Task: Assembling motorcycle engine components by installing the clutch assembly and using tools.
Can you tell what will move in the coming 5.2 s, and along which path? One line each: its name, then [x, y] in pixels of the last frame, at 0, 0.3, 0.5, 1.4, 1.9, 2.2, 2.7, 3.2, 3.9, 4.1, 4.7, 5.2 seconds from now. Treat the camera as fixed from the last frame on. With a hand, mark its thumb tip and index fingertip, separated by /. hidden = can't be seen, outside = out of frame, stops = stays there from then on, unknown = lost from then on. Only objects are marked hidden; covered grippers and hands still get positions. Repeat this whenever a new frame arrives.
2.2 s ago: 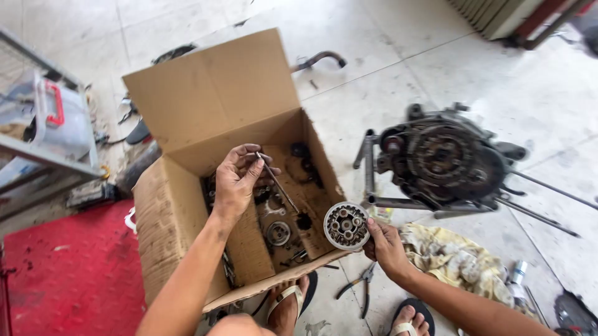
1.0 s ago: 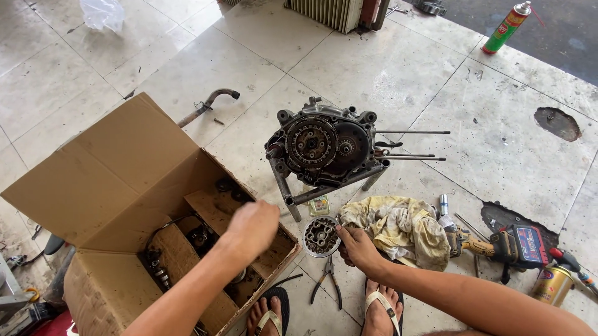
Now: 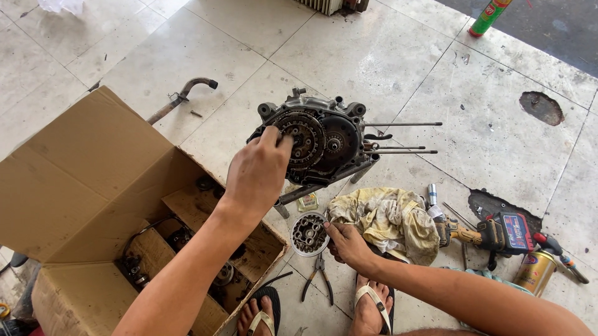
round metal clutch pressure plate: [309, 233] [305, 238] [305, 230] [311, 209] [282, 206] [286, 211] [286, 213] [287, 212] [298, 196] [301, 180] [298, 194] [293, 162]
small metal clutch lifter pin: hidden hidden hidden hidden [309, 186] [280, 146] [279, 146] [278, 146] [284, 147] stops
left hand: [276, 158]/[280, 148] [301, 143]/[306, 125] [300, 144]/[308, 133] [288, 180]/[288, 167] [283, 210]/[283, 194] [287, 215]/[286, 197] [286, 218]/[288, 200] [290, 215]/[290, 200] [274, 183]/[294, 176] [273, 187]/[284, 174] [287, 193]/[288, 174] [290, 174]/[272, 128]
right hand: [326, 223]/[331, 241] [322, 227]/[329, 244] [323, 218]/[327, 237] [338, 198]/[339, 221] [324, 172]/[313, 155] [293, 141]/[297, 128] [286, 156]/[287, 146] [300, 163]/[294, 141] [307, 197]/[301, 187] [305, 185]/[300, 179] [305, 206]/[293, 187] [296, 163]/[300, 164]

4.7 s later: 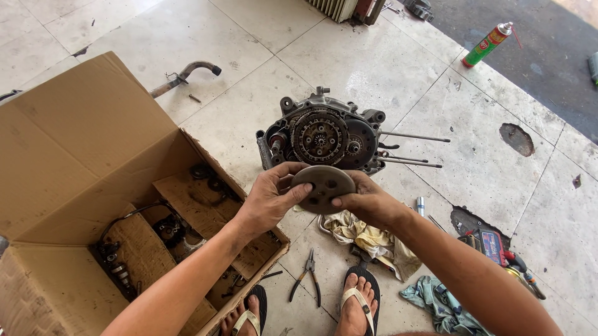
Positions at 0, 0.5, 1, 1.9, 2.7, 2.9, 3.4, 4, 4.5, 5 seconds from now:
round metal clutch pressure plate: [323, 189] [320, 158] [321, 152] [328, 145] [264, 116] [272, 124] [278, 127] [322, 151] [325, 149] [324, 146]
left hand: [315, 188]/[313, 169] [314, 169]/[307, 120] [331, 178]/[321, 115] [324, 173]/[326, 115] [300, 139]/[243, 91] [307, 149]/[250, 95] [311, 153]/[257, 98] [327, 177]/[314, 116] [319, 177]/[322, 117] [315, 177]/[323, 114]
right hand: [330, 203]/[318, 183] [321, 159]/[323, 161] [323, 155]/[325, 153] [331, 154]/[339, 145] [324, 158]/[320, 154] [319, 156]/[316, 154] [323, 140]/[320, 137] [348, 126]/[347, 117] [344, 138]/[346, 131] [347, 137]/[350, 131]

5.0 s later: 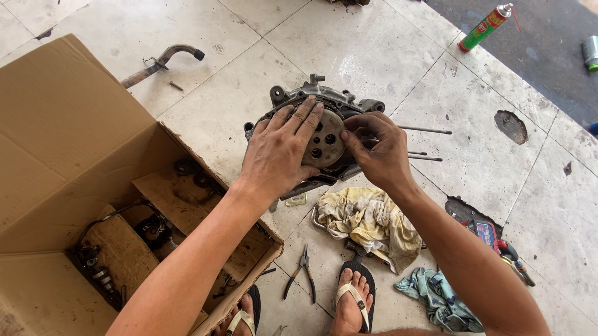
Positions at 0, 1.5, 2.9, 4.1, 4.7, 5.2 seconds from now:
round metal clutch pressure plate: [320, 139] [319, 133] [324, 132] [332, 134] stops
left hand: [309, 172]/[318, 104] [304, 164]/[312, 106] [312, 153]/[318, 104] [160, 229]/[146, 222] [162, 245]/[164, 249] [107, 223]/[113, 221]
right hand: [344, 130]/[348, 123] [341, 133]/[347, 120] [340, 135]/[344, 107] [237, 269]/[255, 256] [243, 262]/[252, 266] [193, 231]/[185, 224]

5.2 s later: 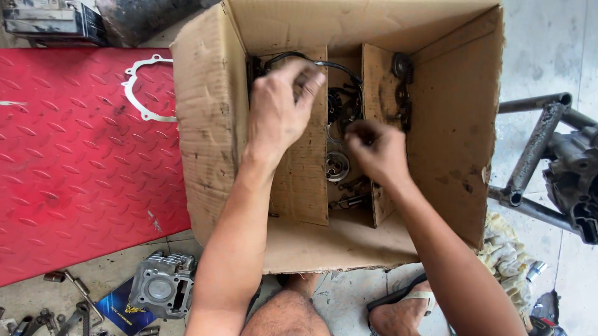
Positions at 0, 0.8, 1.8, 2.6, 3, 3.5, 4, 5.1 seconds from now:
open cardboard parts box: [332, 131] [332, 131] [332, 131] [312, 116] [330, 122] [328, 124] [318, 136] [322, 131]
left hand: [322, 74]/[315, 74] [299, 97]/[295, 94] [319, 111]/[309, 100] [310, 137]/[302, 125] [293, 140]/[293, 139] [294, 144]/[296, 150] [303, 138]/[302, 148] [301, 144]/[298, 147]
right hand: [353, 141]/[349, 128] [350, 112]/[374, 112] [345, 82]/[370, 75] [375, 128]/[393, 91] [410, 131]/[414, 127] [385, 138]/[384, 140] [368, 189]/[369, 191] [339, 177]/[322, 168]

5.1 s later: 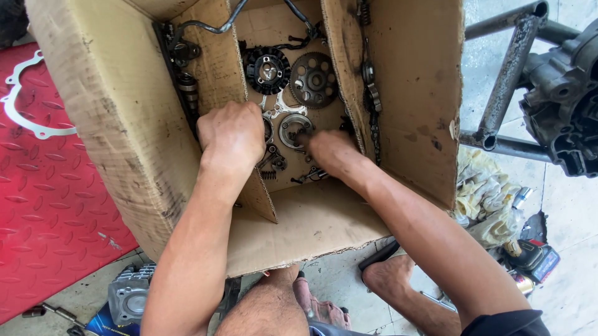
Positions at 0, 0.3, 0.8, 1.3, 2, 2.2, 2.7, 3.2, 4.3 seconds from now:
open cardboard parts box: [262, 112] [260, 112] [262, 115] [282, 98] stops
handful of small clutch springs and bolts: [302, 137] [316, 128] [298, 132] hidden hidden hidden [71, 46] [66, 46] [53, 43]
left hand: [247, 129]/[247, 132] [243, 124]/[248, 134] [250, 123]/[254, 130] [262, 61]/[262, 46] [75, 17]/[85, 21] [74, 14]/[79, 18] [75, 17]/[82, 23] [70, 19]/[76, 23] [51, 10]/[57, 13]
right hand: [315, 149]/[297, 142] [328, 135]/[330, 139] [307, 154]/[306, 150] [312, 144]/[304, 131] [260, 168]/[250, 164] [267, 167]/[259, 164] [254, 179]/[250, 174] [247, 163]/[253, 167] [231, 90]/[221, 102]

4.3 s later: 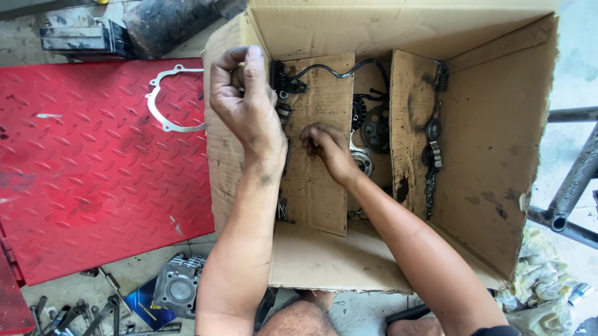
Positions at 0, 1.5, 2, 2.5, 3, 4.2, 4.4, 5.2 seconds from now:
handful of small clutch springs and bolts: [239, 77] [239, 73] [239, 73] hidden hidden hidden hidden [288, 121]
left hand: [250, 57]/[250, 59] [250, 52]/[249, 54] [252, 54]/[250, 57] [243, 70]/[238, 69] [291, 108]/[288, 95] [284, 68]/[302, 109] [306, 96]/[322, 97] [280, 107]/[293, 82]
right hand: [315, 130]/[303, 138] [289, 118]/[277, 75] [285, 106]/[294, 99] [274, 114]/[276, 116] [587, 265]/[571, 266] [475, 233]/[475, 216] [422, 179]/[419, 185] [440, 176]/[442, 177]

